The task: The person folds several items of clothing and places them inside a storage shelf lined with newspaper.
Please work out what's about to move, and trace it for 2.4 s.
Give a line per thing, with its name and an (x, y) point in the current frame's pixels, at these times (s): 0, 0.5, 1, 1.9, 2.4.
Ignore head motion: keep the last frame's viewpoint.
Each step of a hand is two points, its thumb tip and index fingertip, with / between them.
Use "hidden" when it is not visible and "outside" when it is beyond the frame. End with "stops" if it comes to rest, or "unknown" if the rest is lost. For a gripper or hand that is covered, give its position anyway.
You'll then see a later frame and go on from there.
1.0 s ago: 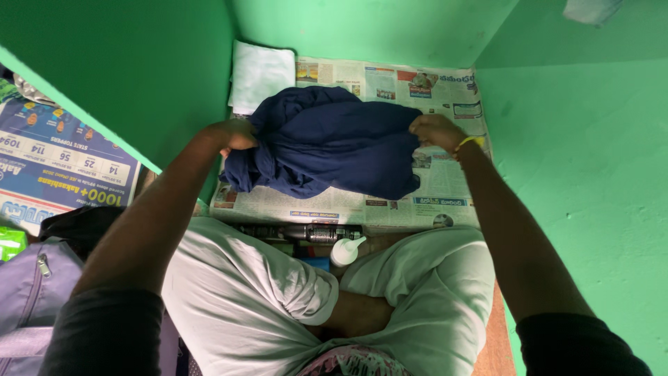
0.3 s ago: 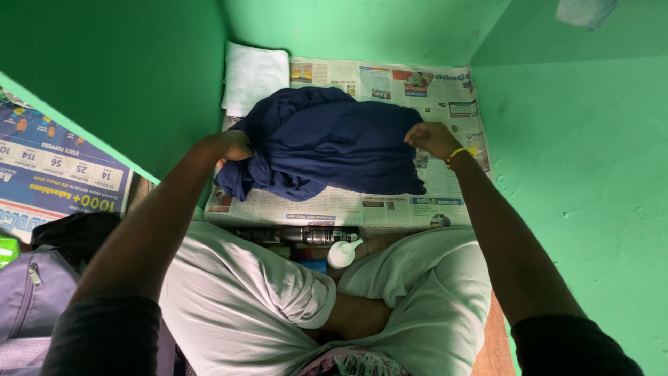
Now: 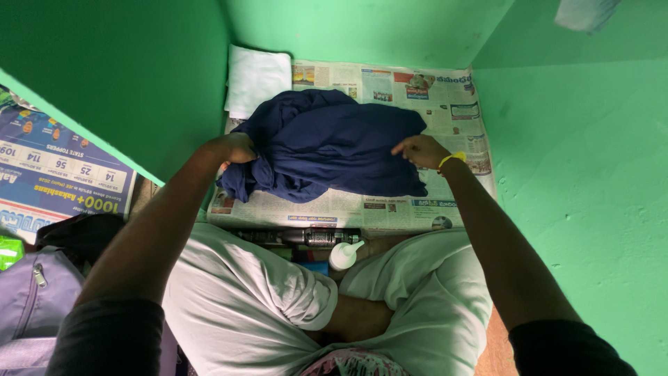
navy blue garment: (322, 145) (322, 143) (322, 142) (327, 133) (347, 134)
left hand: (255, 156)/(251, 150) (259, 156)/(253, 151) (258, 155)/(260, 142) (262, 91)/(256, 75) (285, 65)/(275, 59)
right hand: (409, 155)/(396, 154) (385, 156)/(391, 141) (417, 112)/(417, 116) (389, 87)/(395, 97) (441, 70)/(457, 56)

